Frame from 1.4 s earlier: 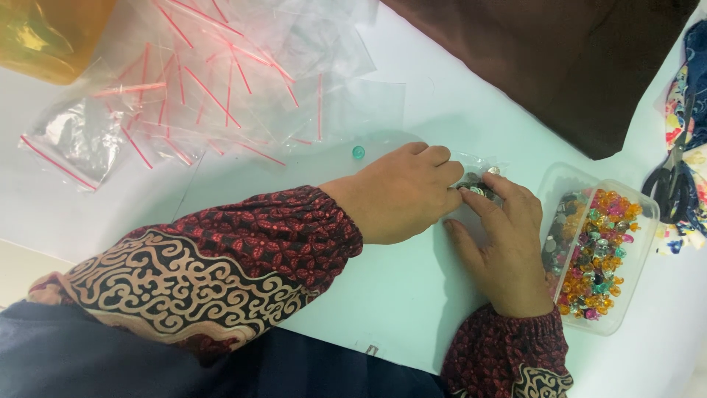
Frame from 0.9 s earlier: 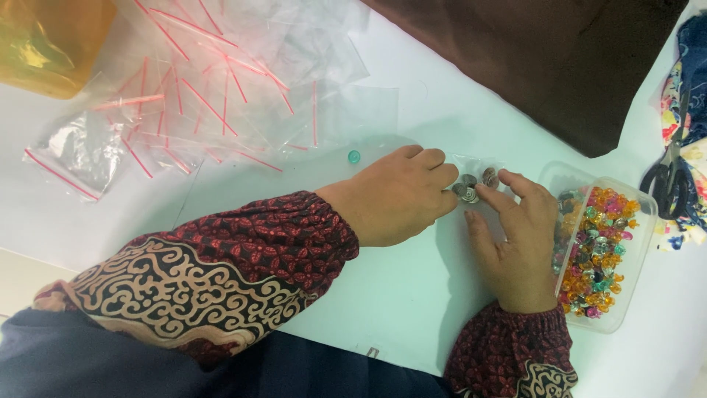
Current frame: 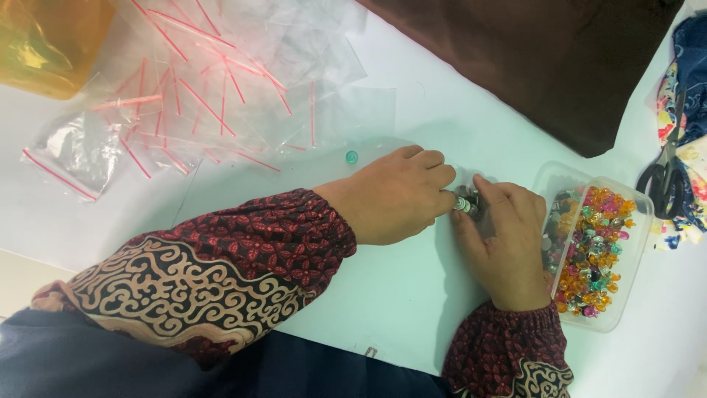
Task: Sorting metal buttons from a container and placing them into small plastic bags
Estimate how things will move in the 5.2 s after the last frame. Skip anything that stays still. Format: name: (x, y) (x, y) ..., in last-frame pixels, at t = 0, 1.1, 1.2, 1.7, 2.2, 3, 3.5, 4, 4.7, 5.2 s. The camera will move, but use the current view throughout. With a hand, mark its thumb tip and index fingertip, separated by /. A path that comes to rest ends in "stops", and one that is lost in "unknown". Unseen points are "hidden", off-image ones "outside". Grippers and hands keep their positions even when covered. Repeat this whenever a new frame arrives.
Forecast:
small zip bag with metal buttons: (465, 197) (477, 198) (475, 206) (460, 226) (452, 230) (460, 223) (449, 232) (447, 239) (455, 235) (453, 235)
left hand: (430, 215)/(430, 201) (464, 199)/(490, 168) (464, 195)/(483, 181) (469, 210)/(485, 207) (470, 202)/(487, 204) (470, 221)/(463, 217) (461, 225)/(458, 217) (455, 229)/(455, 218) (461, 219)/(454, 215) (463, 213)/(454, 215)
right hand: (456, 209)/(475, 178) (474, 215)/(484, 223) (464, 221)/(478, 225) (489, 216)/(499, 192) (489, 215)/(487, 207) (518, 211)/(514, 192) (502, 215)/(495, 217) (481, 223)/(486, 222) (491, 223)/(493, 222) (481, 217)/(482, 213)

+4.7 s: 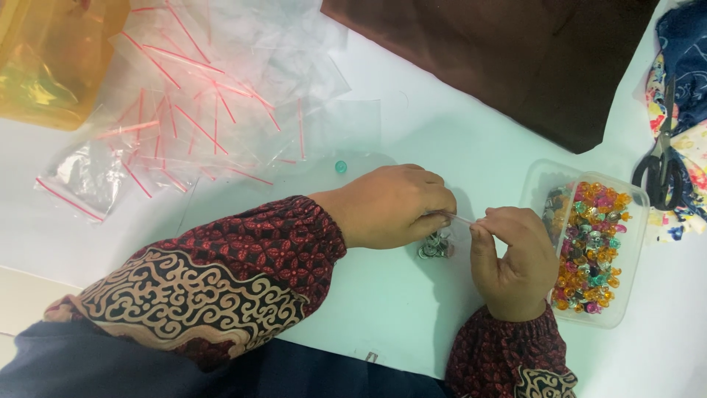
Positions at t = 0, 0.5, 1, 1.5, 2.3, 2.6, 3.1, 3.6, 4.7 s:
small zip bag with metal buttons: (443, 235) (441, 236) (448, 229) (449, 227) (480, 313) (470, 347) (358, 357) outside hidden
empty clear zip bag: (341, 129) (341, 129) (341, 129) (341, 129) (341, 129) (341, 129) (341, 129) hidden (356, 183)
left hand: (447, 219)/(441, 216) (448, 213)/(440, 216) (449, 208)/(439, 214) (448, 208)/(442, 209) (470, 302)/(475, 302) (469, 345)/(469, 340) (361, 372)/(369, 362) outside (332, 218)/(332, 210)
right hand: (477, 222)/(479, 221) (467, 217)/(468, 213) (468, 218)/(473, 212) (480, 219)/(479, 213) (497, 319)/(494, 313) (486, 364)/(479, 351) (394, 354)/(388, 349) outside (377, 198)/(369, 188)

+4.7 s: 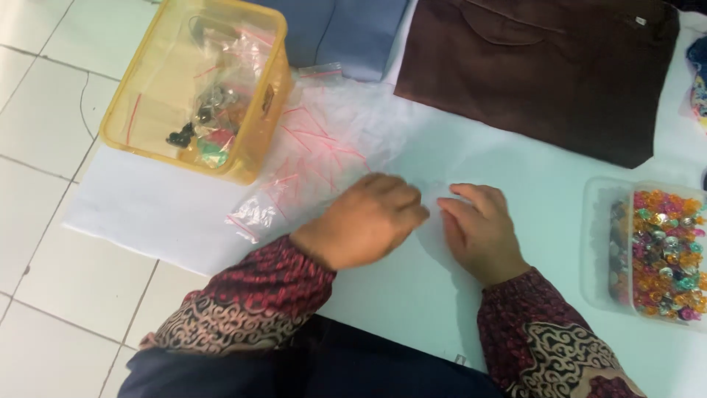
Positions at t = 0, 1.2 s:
empty clear zip bag: (431, 202) (427, 186)
left hand: (419, 220)/(417, 216) (408, 177)/(435, 171)
right hand: (449, 211)/(443, 203) (474, 211)/(459, 208)

